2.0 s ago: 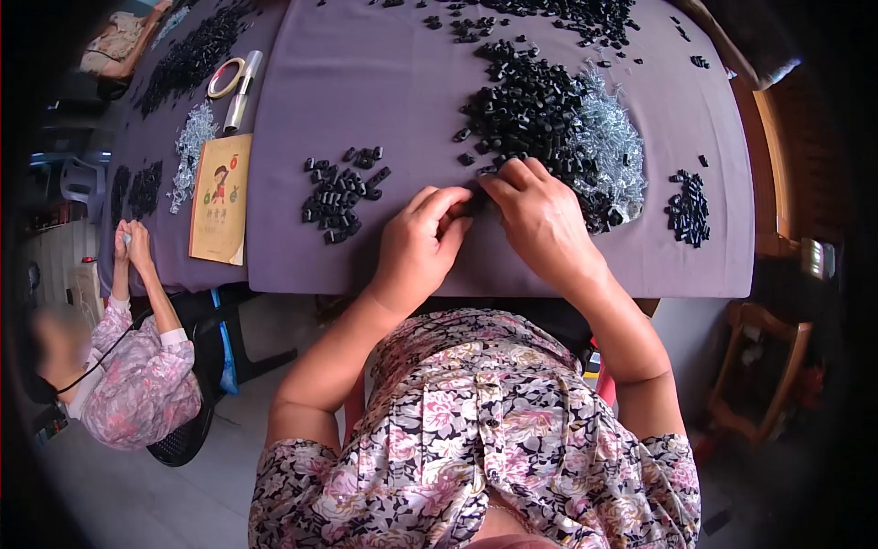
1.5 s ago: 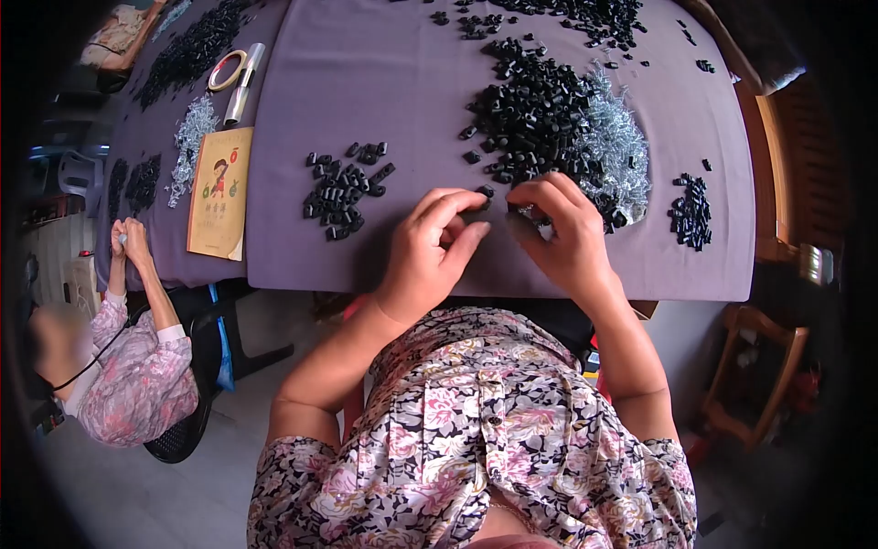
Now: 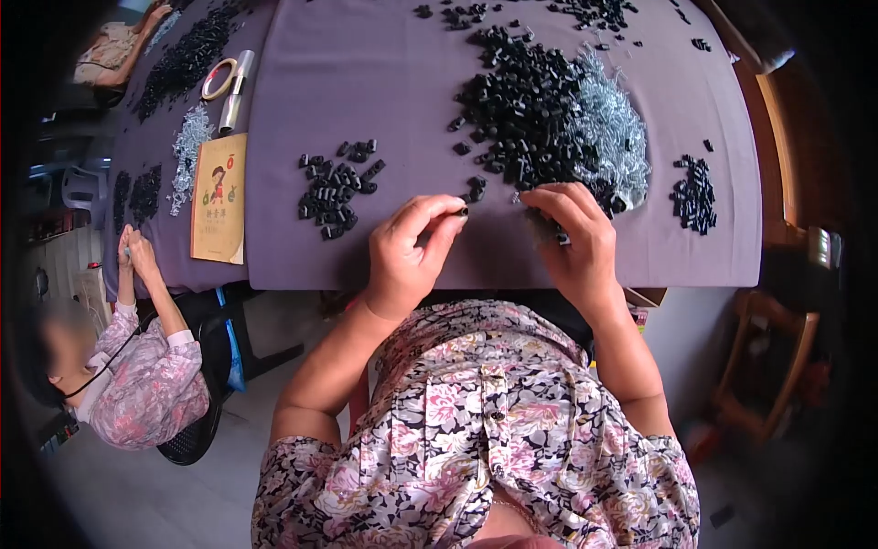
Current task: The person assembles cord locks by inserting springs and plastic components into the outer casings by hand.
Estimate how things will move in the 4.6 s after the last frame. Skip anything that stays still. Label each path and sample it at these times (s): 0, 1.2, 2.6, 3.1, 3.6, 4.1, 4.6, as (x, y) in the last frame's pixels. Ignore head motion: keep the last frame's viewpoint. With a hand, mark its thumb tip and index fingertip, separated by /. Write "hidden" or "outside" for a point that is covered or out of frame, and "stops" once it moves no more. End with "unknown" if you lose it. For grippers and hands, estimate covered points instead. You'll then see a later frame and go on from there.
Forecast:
black cord lock casing: (462, 211) (451, 216) hidden hidden hidden (457, 222) (438, 203)
left hand: (453, 218)/(454, 204) (442, 221)/(442, 206) (477, 262)/(483, 249) (487, 267)/(490, 255) (491, 289)/(500, 281) (451, 232)/(455, 225) (431, 211)/(436, 203)
right hand: (541, 231)/(528, 200) (473, 231)/(464, 210) (500, 267)/(487, 244) (507, 268)/(499, 234) (513, 288)/(476, 254) (538, 193)/(528, 160) (522, 186)/(513, 154)

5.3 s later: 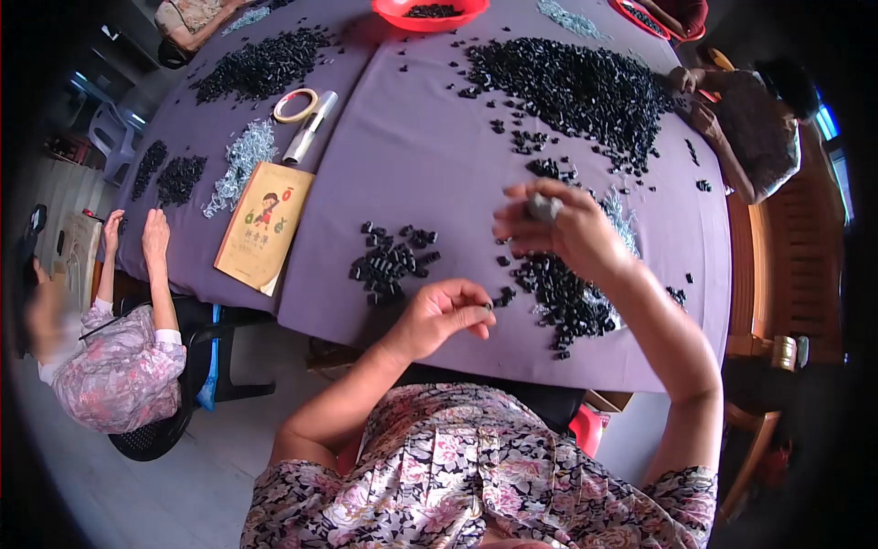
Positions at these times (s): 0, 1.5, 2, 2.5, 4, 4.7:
black cord lock casing: (488, 306) (479, 304) (482, 307) (484, 306) (516, 331) (508, 322)
left hand: (480, 312)/(485, 307) (477, 306)/(481, 302) (480, 311)/(483, 306) (480, 311)/(484, 304) (509, 337)/(513, 328) (507, 328)/(513, 319)
right hand: (539, 191)/(511, 185) (526, 321)/(524, 294) (542, 292)/(539, 280) (530, 277)/(529, 273) (532, 346)/(529, 323) (521, 338)/(515, 316)

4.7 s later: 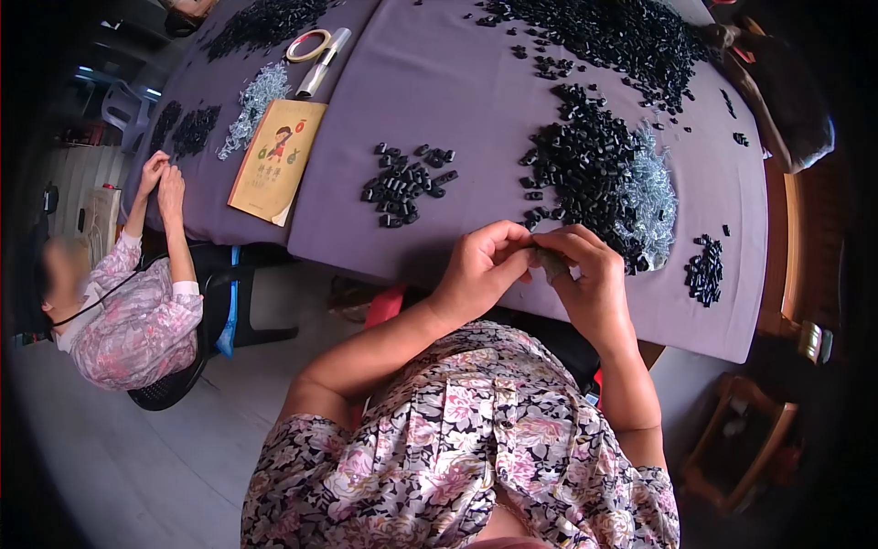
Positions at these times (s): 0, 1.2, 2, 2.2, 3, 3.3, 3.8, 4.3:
black cord lock casing: hidden hidden hidden hidden hidden (521, 226) (529, 247) hidden
left hand: (531, 252)/(537, 244) (529, 266)/(544, 278) (521, 258)/(539, 269) (518, 262)/(533, 275) (440, 157)/(439, 148) (512, 227)/(517, 223) (525, 250)/(530, 249) (489, 245)/(486, 229)
right hand: (546, 264)/(539, 238) (538, 292)/(532, 246) (531, 280)/(520, 239) (527, 280)/(518, 241) (530, 279)/(523, 245) (542, 266)/(546, 224) (539, 273)/(534, 230) (551, 271)/(539, 234)

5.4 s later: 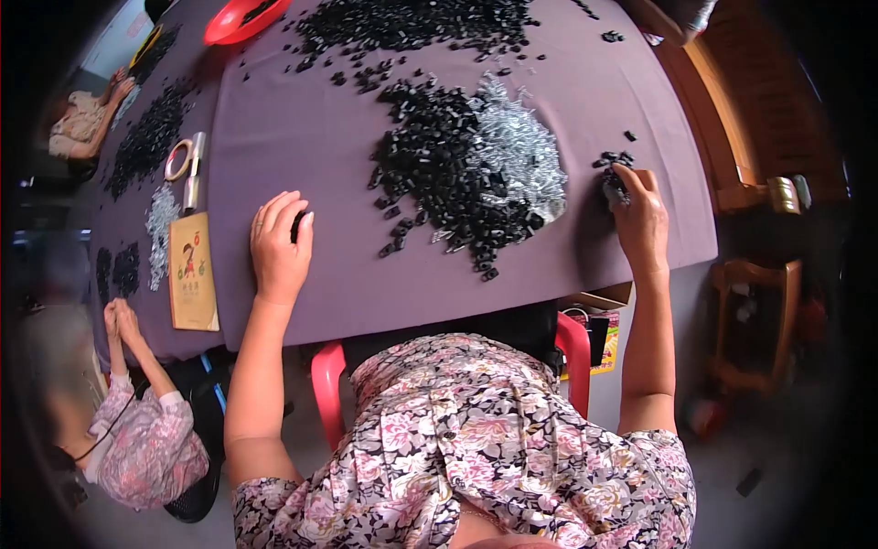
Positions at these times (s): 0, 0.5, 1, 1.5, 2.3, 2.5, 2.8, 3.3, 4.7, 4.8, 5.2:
small pile of black cord locks: (296, 224) (290, 230) (273, 240) stops
left hand: (311, 217)/(302, 205) (300, 220)/(291, 208) (414, 212)/(411, 202) (396, 216)/(398, 208) (414, 277)/(412, 270) (421, 294)/(420, 287) (382, 265)/(379, 257) (375, 225)/(372, 218) (386, 283)/(388, 269) (392, 281)/(391, 267) (406, 278)/(405, 267)
right hand: (623, 200)/(619, 165) (601, 198)/(595, 172) (471, 285)/(459, 264) (477, 288)/(462, 263) (463, 295)/(452, 260) (445, 305)/(428, 276) (443, 284)/(428, 265) (501, 274)/(487, 249) (411, 287)/(400, 269) (417, 287)/(409, 269) (429, 279)/(422, 271)

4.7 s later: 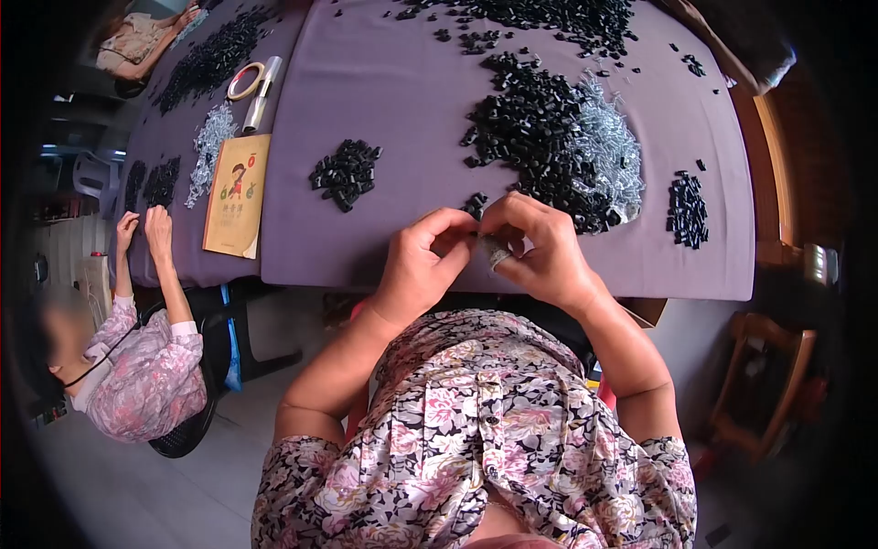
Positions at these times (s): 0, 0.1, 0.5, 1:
black cord lock casing: (473, 233) (481, 233) (491, 233) (498, 255)
left hand: (469, 242)/(473, 228) (474, 241)/(477, 227) (496, 240)/(496, 229) (492, 264)/(494, 251)
right hand: (498, 251)/(493, 229) (501, 252)/(499, 231) (516, 247)/(512, 237) (523, 266)/(511, 247)

